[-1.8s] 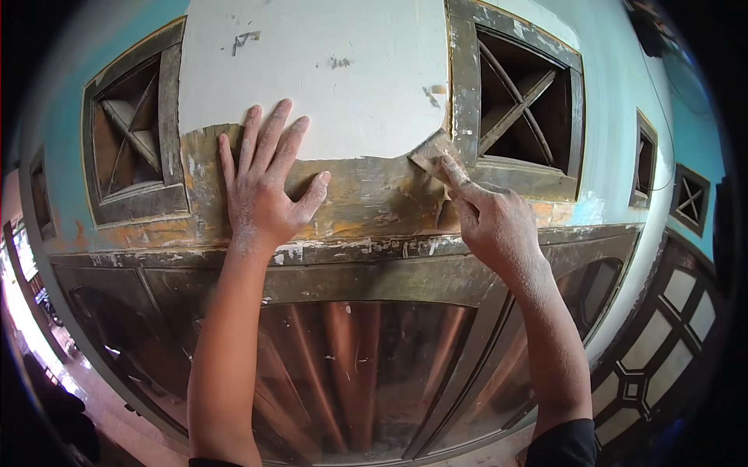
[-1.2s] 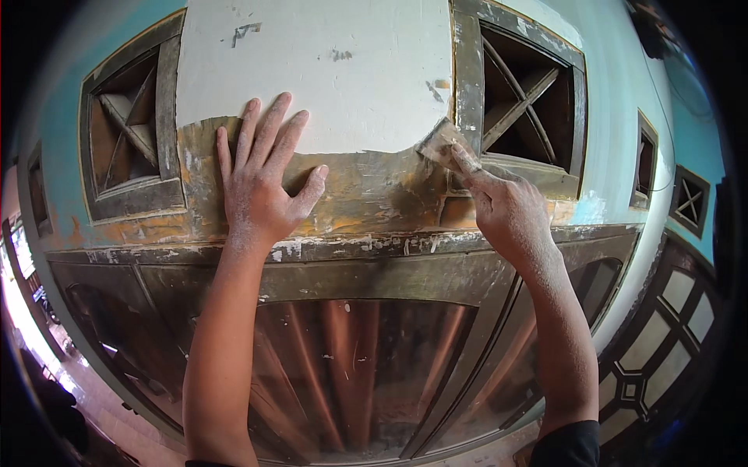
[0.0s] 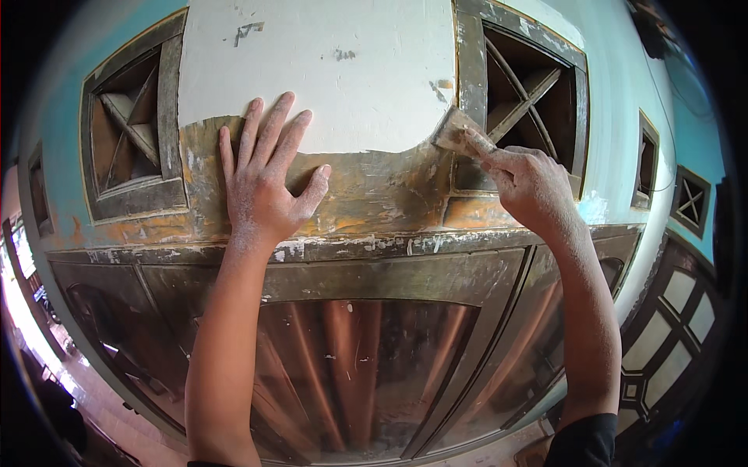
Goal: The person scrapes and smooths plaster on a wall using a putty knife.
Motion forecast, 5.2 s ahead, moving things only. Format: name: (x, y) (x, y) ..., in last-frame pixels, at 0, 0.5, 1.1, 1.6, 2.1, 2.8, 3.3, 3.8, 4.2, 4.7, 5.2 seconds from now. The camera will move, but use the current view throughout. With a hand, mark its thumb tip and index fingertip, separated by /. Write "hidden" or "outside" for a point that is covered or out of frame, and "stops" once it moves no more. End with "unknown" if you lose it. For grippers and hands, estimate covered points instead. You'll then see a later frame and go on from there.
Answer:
metal putty knife: (464, 137) (463, 125) (466, 120) (468, 114) (468, 112) (465, 118) (465, 109) (466, 109) stops
right hand: (492, 166)/(484, 163) (496, 152)/(486, 151) (502, 144)/(492, 145) (507, 135)/(492, 133) (504, 135)/(492, 133) (497, 147)/(487, 145) (498, 139)/(488, 138) (499, 136)/(490, 133) stops

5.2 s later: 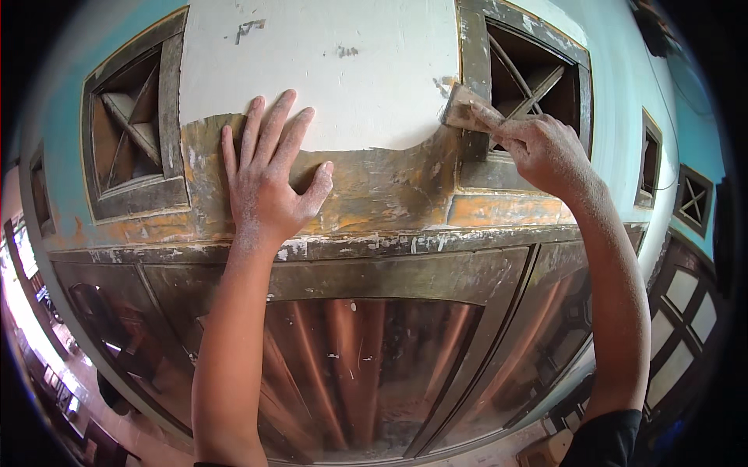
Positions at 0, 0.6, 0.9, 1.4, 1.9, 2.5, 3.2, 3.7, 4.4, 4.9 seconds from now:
right hand: (505, 137)/(497, 135) (510, 129)/(496, 126) (510, 128)/(490, 122) (519, 131)/(491, 118) (513, 140)/(484, 118) (511, 139)/(487, 120) (514, 151)/(480, 119) (506, 150)/(483, 133) (503, 152)/(475, 118) (504, 157)/(475, 121)

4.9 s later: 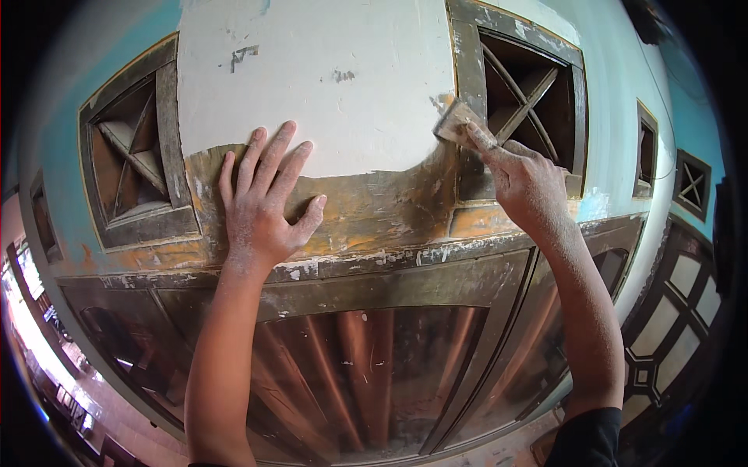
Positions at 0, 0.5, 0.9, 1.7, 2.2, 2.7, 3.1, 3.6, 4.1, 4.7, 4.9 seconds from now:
metal putty knife: (463, 127) (478, 138) (476, 135) (473, 128) (481, 141) (475, 135) (472, 129) (471, 127) (476, 139) (471, 143) (468, 133)
right hand: (502, 165)/(473, 132) (505, 173)/(485, 146) (502, 172)/(484, 138) (496, 168)/(489, 156) (499, 181)/(491, 164) (496, 179)/(483, 149) (494, 173)/(485, 151) (493, 171)/(481, 149) (495, 181)/(481, 147) (488, 183)/(478, 158) (489, 177)/(475, 145)

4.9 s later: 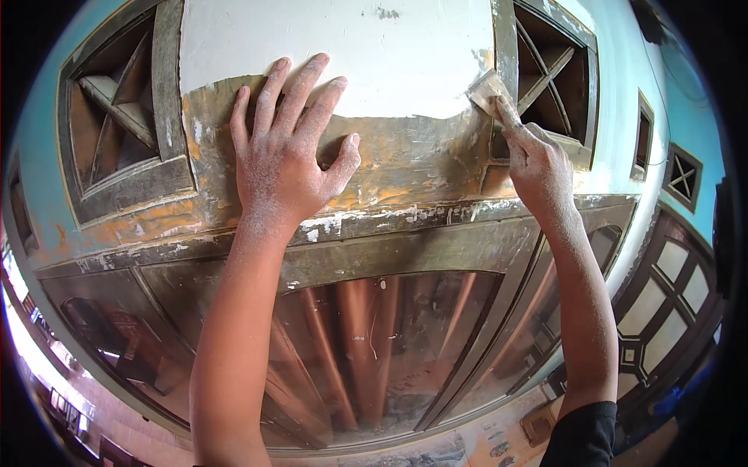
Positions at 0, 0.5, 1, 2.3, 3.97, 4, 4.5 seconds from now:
metal putty knife: (492, 96) (492, 94) (496, 105) (488, 98) (491, 108) (490, 108) (491, 119)
right hand: (512, 141)/(499, 108) (513, 137)/(501, 104) (515, 148)/(501, 110) (507, 142)/(496, 115) (507, 150)/(499, 131) (506, 150)/(498, 129) (508, 161)/(498, 122)

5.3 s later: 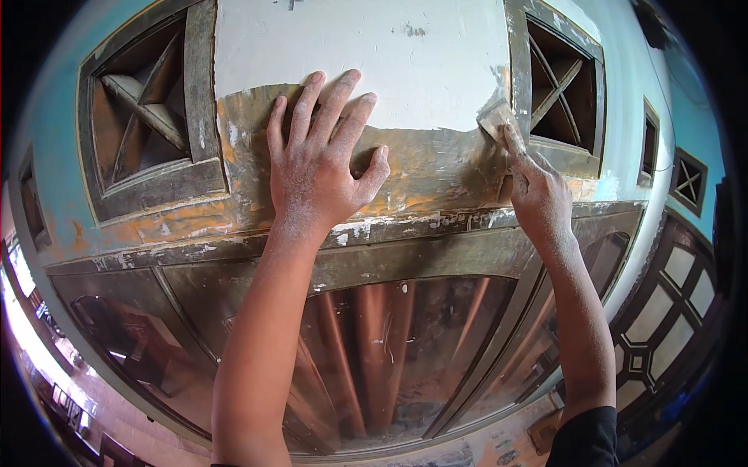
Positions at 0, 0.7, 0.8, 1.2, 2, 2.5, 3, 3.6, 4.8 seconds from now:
right hand: (516, 167)/(505, 128) (515, 166)/(506, 138) (515, 165)/(506, 140) (516, 175)/(509, 153) (516, 174)/(506, 132) (515, 170)/(504, 130) (515, 167)/(502, 129) (514, 181)/(503, 145) (506, 174)/(497, 134)

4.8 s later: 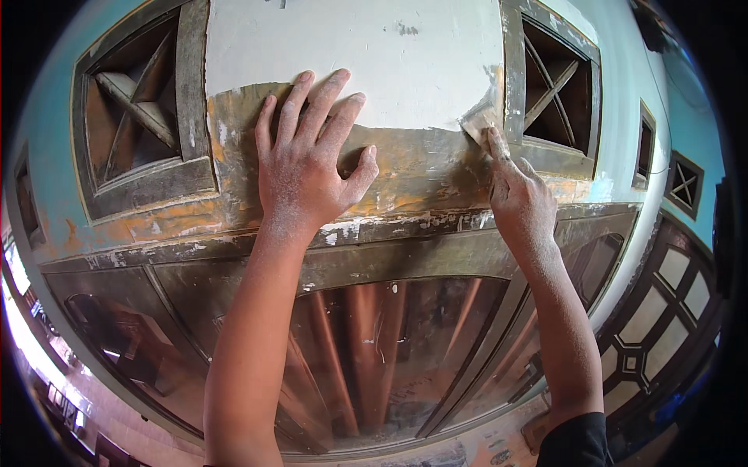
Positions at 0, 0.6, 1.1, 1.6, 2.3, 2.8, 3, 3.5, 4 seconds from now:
metal putty knife: (484, 130) (485, 134) (483, 138) (476, 146) (468, 140) (474, 145) (470, 142) (474, 143) (481, 148)
left hand: (361, 147)/(357, 100) (362, 148)/(358, 103) (357, 148)/(353, 103) (349, 152)/(347, 102) (344, 152)/(342, 103) (343, 150)/(342, 103) (343, 149)/(342, 102) (350, 151)/(348, 106) (329, 149)/(330, 101)
right hand: (499, 175)/(490, 135) (499, 178)/(492, 139) (499, 183)/(490, 152) (485, 192)/(477, 153) (480, 186)/(473, 141) (487, 190)/(478, 150) (483, 189)/(475, 148) (484, 191)/(477, 160) (490, 192)/(483, 153)

